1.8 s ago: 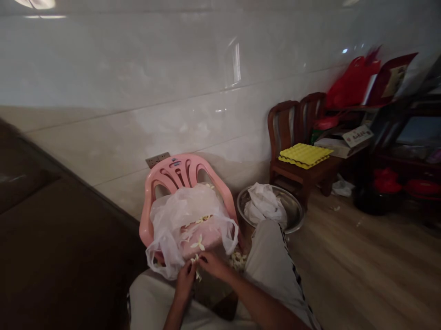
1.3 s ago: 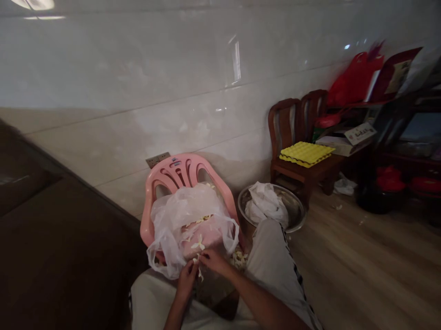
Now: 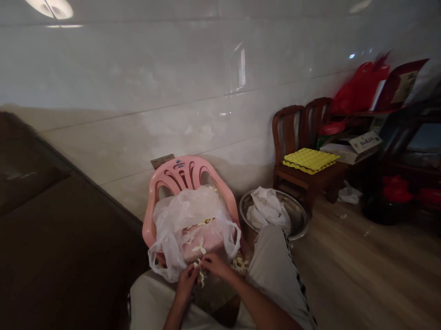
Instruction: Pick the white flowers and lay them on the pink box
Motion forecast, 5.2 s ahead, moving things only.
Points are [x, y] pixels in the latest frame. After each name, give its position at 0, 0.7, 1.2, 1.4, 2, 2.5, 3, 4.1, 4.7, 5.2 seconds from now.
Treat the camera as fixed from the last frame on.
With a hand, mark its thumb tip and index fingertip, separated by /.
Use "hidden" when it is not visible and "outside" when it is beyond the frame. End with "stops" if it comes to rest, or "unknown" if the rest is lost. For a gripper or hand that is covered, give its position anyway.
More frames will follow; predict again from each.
bunch of white flowers: [200, 271] [201, 273] [203, 276] [204, 276] [204, 277] [204, 278] [204, 280] [204, 284] [204, 280] [203, 279]
left hand: [201, 264]/[199, 275] [204, 268]/[204, 274] [204, 269]/[202, 276] [205, 269]/[201, 279] [206, 271]/[201, 279] [206, 271]/[199, 280] [206, 272]/[200, 280] [202, 276]/[202, 284] [202, 272]/[203, 279] [202, 271]/[204, 278]
right hand: [201, 262]/[201, 267] [201, 267]/[202, 269] [203, 268]/[203, 271] [204, 269]/[204, 272] [205, 270]/[204, 276] [205, 271]/[204, 277] [205, 272]/[204, 279] [206, 279]/[202, 284] [204, 272]/[202, 276] [204, 272]/[202, 276]

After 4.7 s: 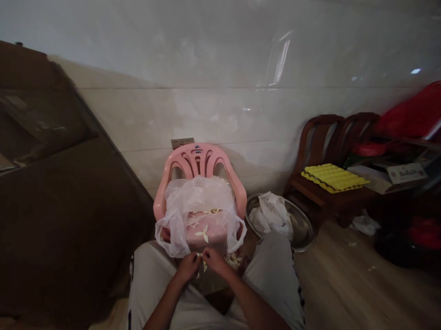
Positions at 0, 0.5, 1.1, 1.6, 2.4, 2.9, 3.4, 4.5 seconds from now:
bunch of white flowers: [202, 262] [201, 261] [201, 259] [198, 249] [198, 256] [200, 256] [200, 258] [199, 262]
left hand: [202, 255]/[201, 261] [202, 254]/[202, 261] [198, 253]/[197, 260] [194, 246]/[195, 251] [199, 247]/[197, 255] [201, 248]/[200, 254] [202, 249]/[202, 256] [205, 256]/[204, 263]
right hand: [203, 255]/[201, 259] [203, 255]/[200, 258] [203, 253]/[201, 256] [214, 235]/[214, 239] [199, 251]/[196, 251] [200, 248]/[199, 252] [200, 249]/[200, 253] [201, 263]/[197, 266]

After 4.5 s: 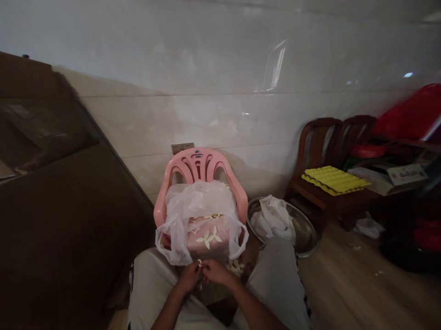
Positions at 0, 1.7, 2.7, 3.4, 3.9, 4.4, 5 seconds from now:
bunch of white flowers: [201, 270] [202, 268] [202, 266] [202, 264] [205, 264] [205, 268] [207, 256]
left hand: [207, 264]/[205, 271] [207, 264]/[206, 273] [205, 258]/[205, 269] [204, 255]/[202, 266] [209, 261]/[205, 271] [207, 261]/[207, 270] [207, 250]/[208, 259]
right hand: [203, 271]/[198, 274] [205, 273]/[200, 273] [203, 267]/[199, 272] [201, 263]/[198, 271] [208, 266]/[204, 272] [206, 265]/[201, 271] [207, 251]/[206, 261]

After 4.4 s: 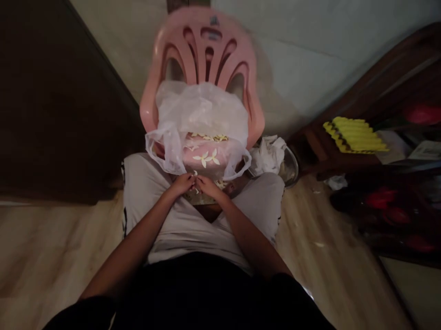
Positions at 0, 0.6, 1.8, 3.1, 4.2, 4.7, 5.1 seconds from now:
bunch of white flowers: [195, 182] [200, 174] [201, 171] [203, 170] [200, 171] [197, 163] [198, 171]
white flower: [203, 159] [203, 159] [203, 159] [203, 159] [203, 159] [193, 159] [200, 160]
left hand: [199, 177]/[197, 183] [201, 168]/[200, 176] [203, 167]/[199, 172] [205, 166]/[203, 170] [195, 165]/[194, 169] [192, 159]/[191, 163] [200, 165]/[196, 171]
right hand: [196, 180]/[191, 183] [201, 170]/[198, 177] [199, 165]/[195, 174] unknown

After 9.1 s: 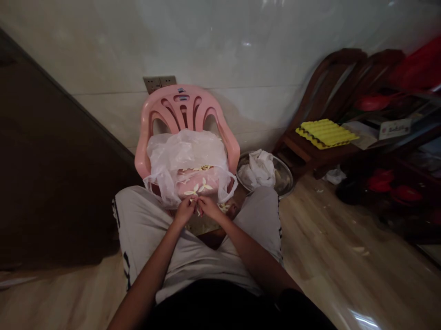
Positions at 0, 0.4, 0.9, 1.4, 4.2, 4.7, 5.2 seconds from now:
left hand: [198, 198]/[199, 200] [197, 197]/[198, 198] [193, 197]/[194, 198] [192, 200]/[193, 198] [165, 315]/[163, 315] [175, 282]/[183, 275] [167, 278]/[165, 264]
right hand: [196, 200]/[197, 206] [196, 199]/[200, 206] [193, 204]/[194, 208] [193, 208]/[195, 210] stops

